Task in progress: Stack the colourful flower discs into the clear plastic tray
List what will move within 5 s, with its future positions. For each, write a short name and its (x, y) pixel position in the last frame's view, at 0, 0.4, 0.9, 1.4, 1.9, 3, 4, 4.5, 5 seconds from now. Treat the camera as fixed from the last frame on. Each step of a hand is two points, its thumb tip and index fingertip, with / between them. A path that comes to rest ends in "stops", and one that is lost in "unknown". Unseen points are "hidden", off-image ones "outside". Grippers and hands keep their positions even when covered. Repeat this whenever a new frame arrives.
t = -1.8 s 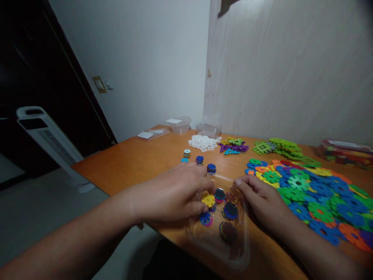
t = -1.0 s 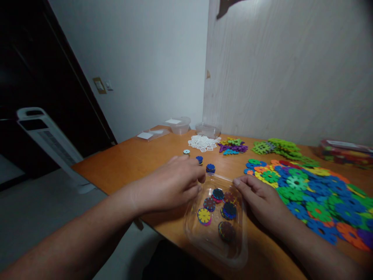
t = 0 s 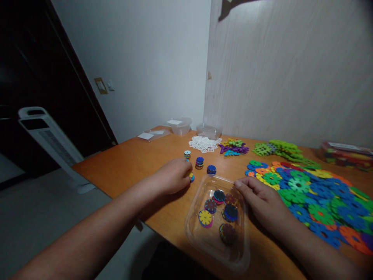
yellow flower disc: (191, 175) (209, 205) (209, 220) hidden hidden (202, 217) stops
light blue flower disc: (192, 179) (192, 179) (192, 179) (192, 179) (192, 179) (192, 179) (192, 179) (189, 178) (190, 171)
left hand: (192, 178)/(189, 178) (207, 207)/(215, 205) (210, 226)/(215, 221) (222, 230)/(222, 220) (222, 228)/(220, 219) (166, 166)/(162, 173) (170, 158)/(170, 166) stops
right hand: (236, 183)/(237, 194) (235, 183)/(236, 193) (235, 183)/(237, 194) (237, 183)/(237, 193) (236, 183)/(237, 193) (242, 182)/(244, 195) (196, 178)/(196, 178) (193, 180)/(194, 178) (195, 176)/(195, 174)

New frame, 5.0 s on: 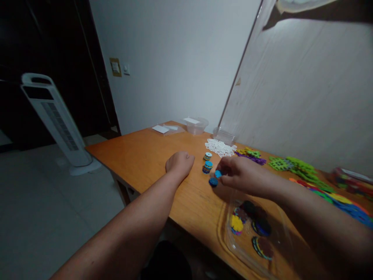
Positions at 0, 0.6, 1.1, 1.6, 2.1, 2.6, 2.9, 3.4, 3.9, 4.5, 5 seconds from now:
light blue flower disc: (218, 174) (238, 223) (237, 223) (237, 223) (237, 223) (237, 223) (237, 223) (237, 223) hidden hidden hidden
light blue flower disc: (213, 181) (213, 181) (213, 181) (213, 181) (212, 180) (212, 181) (212, 182) (243, 217) (236, 222) stops
right hand: (224, 180)/(223, 178) (247, 231)/(247, 233) (234, 182)/(232, 182) (219, 185)/(218, 183) (218, 184)/(217, 181) (218, 185)/(217, 183) (218, 185)/(217, 181) (254, 226)/(250, 223) (249, 220)/(250, 220) (218, 185)/(215, 183) (218, 185)/(217, 183)

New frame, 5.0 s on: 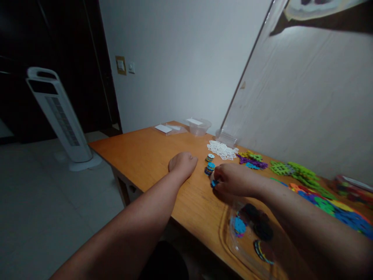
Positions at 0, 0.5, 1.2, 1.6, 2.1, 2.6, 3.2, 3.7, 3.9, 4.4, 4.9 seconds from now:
light blue flower disc: (214, 183) (248, 216) (251, 213) (244, 215) stops
pink flower disc: hidden (215, 185) (215, 185) (215, 185) (215, 185) (215, 185) (215, 184) (215, 181) (225, 180) (253, 238) (245, 247)
right hand: (220, 187)/(219, 185) (258, 225)/(254, 222) (263, 219)/(259, 216) (257, 220)/(252, 217) (236, 186)/(232, 185) (221, 187)/(219, 186) (223, 187)/(220, 186) (222, 186)/(220, 184) (234, 186)/(231, 184) (267, 246)/(266, 253) (269, 248)/(266, 254)

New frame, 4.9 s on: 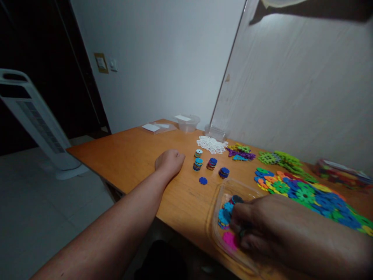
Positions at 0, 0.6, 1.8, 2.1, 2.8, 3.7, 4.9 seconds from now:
dark blue flower disc: (203, 180) (203, 180) (220, 191) (236, 234) (231, 243) (231, 243) hidden
light blue flower disc: hidden hidden (203, 182) (203, 182) (203, 182) (201, 181) (228, 242)
right hand: (252, 238)/(249, 244) (210, 180)/(207, 178) (228, 198)/(225, 195) (249, 242)/(248, 249) (230, 193)/(226, 194) (206, 187)/(207, 186) unknown

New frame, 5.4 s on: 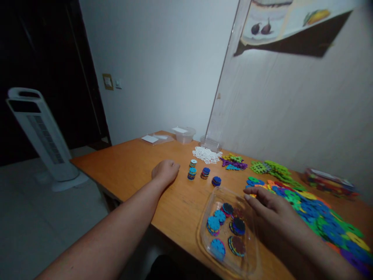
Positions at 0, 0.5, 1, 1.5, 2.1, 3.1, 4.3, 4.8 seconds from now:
dark blue flower disc: (216, 180) (216, 180) (216, 180) (216, 179) (228, 181) (219, 216) (219, 216) hidden
yellow flower disc: hidden hidden hidden hidden (217, 179) (218, 180) (223, 206) (220, 216)
right hand: (246, 195)/(242, 195) (240, 185)/(239, 185) (221, 179)/(221, 178) (218, 183)/(219, 182) (231, 187)/(229, 186) (220, 179)/(221, 178) (233, 211)/(227, 211) (224, 183)/(226, 184)

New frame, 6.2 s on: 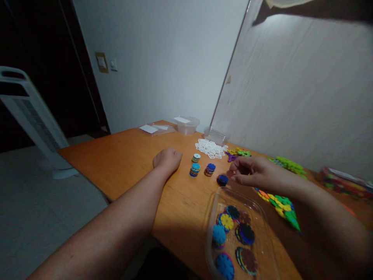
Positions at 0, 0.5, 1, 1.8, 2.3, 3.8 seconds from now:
brown flower disc: (231, 173) (247, 224) (250, 255) (250, 259) stops
dark blue flower disc: (222, 179) (222, 179) (222, 179) (222, 178) (227, 174) (231, 270)
right hand: (231, 178)/(236, 177) (258, 233)/(253, 235) (268, 258)/(255, 254) (224, 180)/(223, 176) (229, 180)/(230, 179) (223, 184)/(222, 181)

